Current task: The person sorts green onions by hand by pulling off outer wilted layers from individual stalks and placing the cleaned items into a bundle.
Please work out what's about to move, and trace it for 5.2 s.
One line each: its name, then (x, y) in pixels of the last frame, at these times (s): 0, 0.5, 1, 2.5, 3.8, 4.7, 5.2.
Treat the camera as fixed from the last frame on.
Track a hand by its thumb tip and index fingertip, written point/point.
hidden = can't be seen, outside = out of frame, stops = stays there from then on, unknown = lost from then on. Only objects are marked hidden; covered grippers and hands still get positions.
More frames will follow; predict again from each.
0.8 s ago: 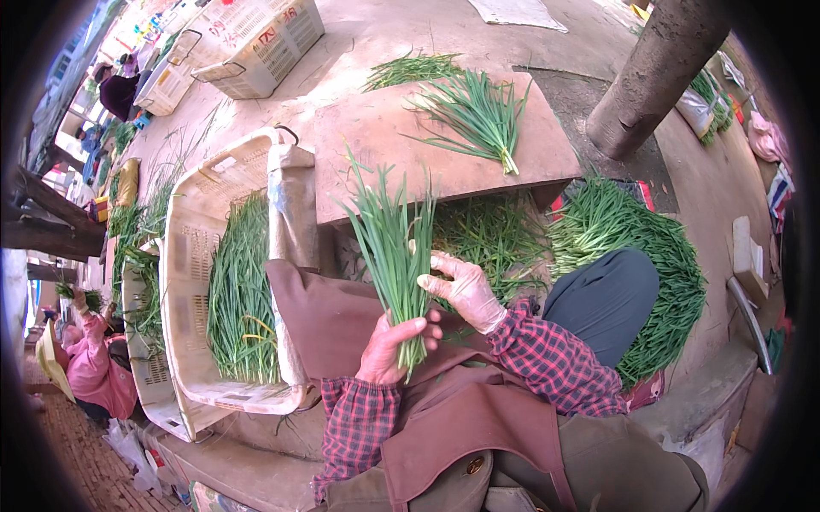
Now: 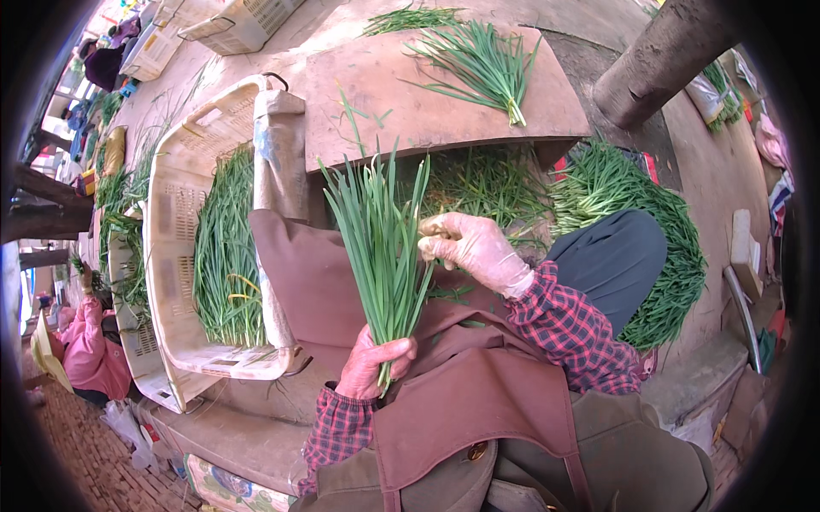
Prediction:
bunch of green onions: (386, 262) (378, 273) (385, 291) (369, 289) (361, 298) (376, 309) (414, 328)
left hand: (406, 341)/(404, 327) (398, 356)/(399, 337) (403, 374)/(399, 352) (387, 367)/(386, 357) (378, 376)/(379, 365) (380, 390)/(376, 374) (386, 398)/(392, 374)
right hand: (427, 245)/(425, 235) (489, 197)/(472, 207) (425, 256)/(414, 228) (473, 195)/(467, 197) (458, 213)/(464, 225) (493, 180)/(486, 180) (405, 285)/(412, 253)

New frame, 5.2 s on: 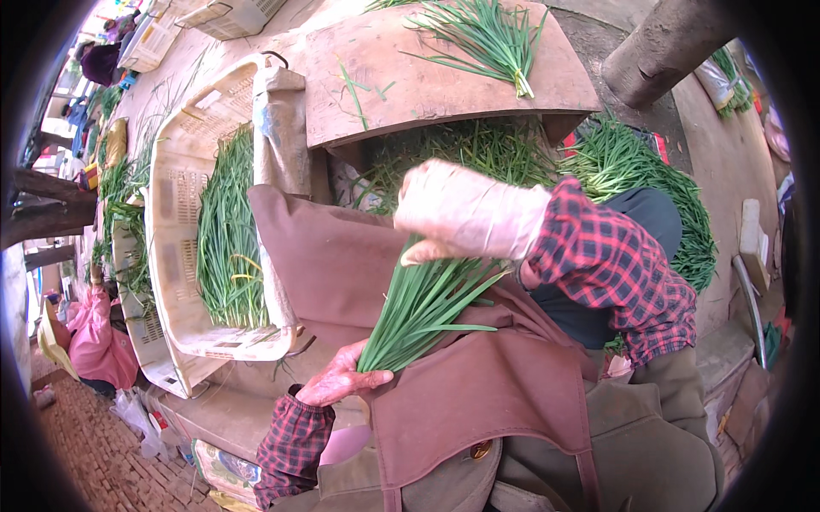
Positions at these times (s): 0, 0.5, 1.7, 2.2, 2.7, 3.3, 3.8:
bunch of green onions: (420, 305) (409, 275) (418, 175) (432, 169) (396, 155) (381, 141) (383, 136)
left hand: (391, 377)/(398, 352) (355, 347)/(352, 324) (415, 259)/(394, 230) (443, 226)/(443, 212) (433, 183)/(437, 174) (430, 179)/(425, 177) (434, 179)/(428, 177)
right hand: (410, 258)/(418, 224) (462, 142)/(443, 128) (453, 226)/(444, 209) (504, 243)/(496, 238) (538, 283)/(526, 287) (633, 161)/(617, 156) (503, 235)/(493, 185)

